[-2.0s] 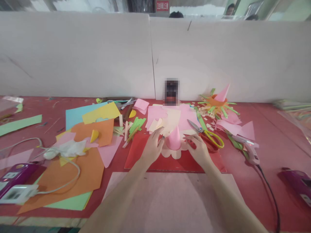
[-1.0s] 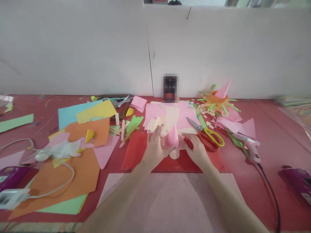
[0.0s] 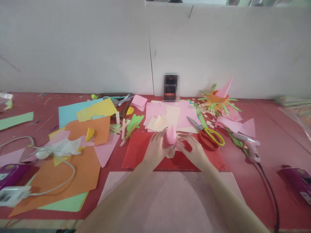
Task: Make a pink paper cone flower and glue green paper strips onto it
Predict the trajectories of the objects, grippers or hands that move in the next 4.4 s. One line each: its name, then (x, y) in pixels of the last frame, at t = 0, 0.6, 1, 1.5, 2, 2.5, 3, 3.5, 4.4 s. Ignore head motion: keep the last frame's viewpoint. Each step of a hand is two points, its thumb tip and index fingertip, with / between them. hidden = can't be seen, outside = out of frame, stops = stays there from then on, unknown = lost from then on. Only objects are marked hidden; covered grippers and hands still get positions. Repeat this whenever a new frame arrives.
yellow-handled scissors: (206, 131) (205, 130) (205, 129) (191, 123) (185, 120) stops
left hand: (173, 144)/(168, 130) (176, 149)/(170, 128) (175, 150)/(170, 128) (176, 151)/(170, 129) (177, 149)/(171, 129) (174, 144)/(171, 129) (174, 147)/(170, 127) (172, 148)/(168, 130) (161, 138)/(161, 127)
right hand: (181, 144)/(179, 141) (207, 137)/(209, 132) (208, 134)/(209, 132) (197, 128)/(200, 130) (192, 134)/(188, 130) (188, 134)/(184, 132) (184, 137)/(181, 134) (184, 140)/(178, 136) (202, 140)/(204, 132)

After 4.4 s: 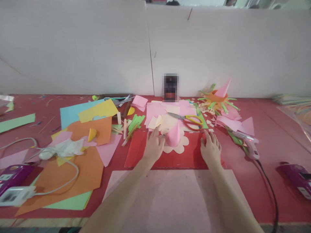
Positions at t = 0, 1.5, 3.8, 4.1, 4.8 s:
pink hot glue gun: (249, 140) (250, 139) (248, 138) (247, 131) (207, 130)
left hand: (162, 137)/(162, 127) (160, 138)/(161, 131) (160, 139)/(161, 131) (161, 138)/(161, 131) (173, 143)/(170, 142)
right hand: (202, 139)/(204, 131) (254, 146)/(260, 147) (238, 142)/(253, 144) (236, 137)/(249, 137) (203, 136)/(208, 136)

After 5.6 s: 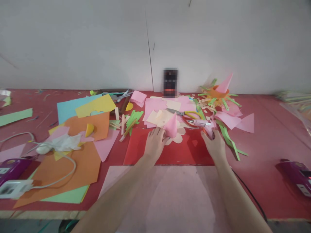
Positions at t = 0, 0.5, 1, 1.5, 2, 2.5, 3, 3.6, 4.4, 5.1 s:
pink hot glue gun: (206, 126) (206, 126) (206, 126) (206, 125) (207, 125) (206, 125) (204, 127) (197, 130) stops
left hand: (167, 137)/(165, 136) (173, 145)/(170, 142) (173, 144)/(170, 143) (181, 126)/(179, 111) (178, 121)/(170, 107) (177, 142)/(175, 137) (171, 136)/(172, 136) (170, 135)/(172, 134) stops
right hand: (202, 133)/(207, 133) (202, 134)/(207, 133) (203, 133)/(208, 136) (203, 133)/(207, 133) (203, 133)/(207, 134) (203, 132)/(207, 134) (201, 135)/(205, 133) (197, 137)/(202, 133) (199, 138)/(203, 133) (197, 135)/(202, 129)

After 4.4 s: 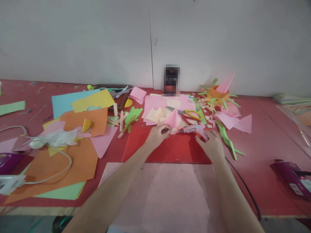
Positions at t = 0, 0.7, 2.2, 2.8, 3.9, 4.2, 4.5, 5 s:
pink hot glue gun: (197, 129) (196, 128) (211, 126) stops
left hand: (168, 132)/(170, 132) (169, 132)/(171, 132) (178, 138)/(177, 135) (176, 137)/(176, 136) (177, 136)/(177, 132) (177, 137)/(178, 131) (168, 118)/(167, 116) (172, 106)/(173, 106)
right hand: (197, 137)/(201, 132) (196, 134)/(200, 129) (209, 132)/(214, 131) (208, 132)/(214, 130) (206, 132)/(212, 129) stops

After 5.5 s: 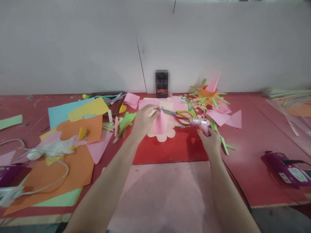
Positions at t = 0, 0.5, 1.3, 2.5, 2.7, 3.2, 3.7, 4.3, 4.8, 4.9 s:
pink hot glue gun: (202, 124) (201, 124) (200, 124) (184, 131) (184, 131) (186, 129) (188, 128) (198, 126) stops
left hand: (159, 111)/(162, 109) (163, 135)/(160, 137) (159, 141)/(160, 143) (157, 140)/(158, 142) (158, 140)/(158, 142) (157, 140)/(158, 142) (158, 139)/(159, 142) (162, 140)/(161, 142) (170, 147)/(169, 141) (170, 146)/(168, 139)
right hand: (198, 130)/(203, 131) (198, 130)/(202, 131) (198, 131)/(202, 133) (186, 137)/(188, 132) (187, 137)/(188, 132) (188, 136)/(191, 131) (189, 135)/(193, 131) (194, 133)/(201, 129) (197, 132)/(204, 130) (197, 132)/(204, 130)

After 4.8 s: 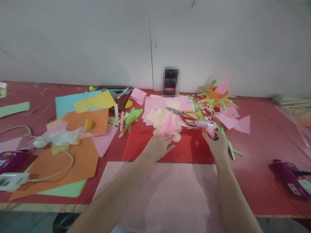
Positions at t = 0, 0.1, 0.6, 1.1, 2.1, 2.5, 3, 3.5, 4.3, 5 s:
pink hot glue gun: (207, 126) (206, 126) (206, 126) (207, 126) (203, 126) (202, 124) (203, 123) (203, 123) (204, 123) (199, 125)
left hand: (174, 146)/(173, 140) (174, 145)/(173, 137) (175, 145)/(173, 134) (170, 143)/(169, 140) (162, 127)/(164, 128) (174, 112)/(171, 116) (171, 112)/(172, 113) (170, 112)/(173, 106) (168, 140)/(165, 138) (163, 135)/(164, 136)
right hand: (203, 133)/(210, 132) (203, 133)/(210, 132) (202, 132)/(208, 132) (203, 132)/(209, 131) (198, 132)/(205, 129) (198, 130)/(204, 127) (198, 130)/(204, 129) (198, 130)/(204, 128) (198, 129)/(205, 128) (196, 131)/(202, 128)

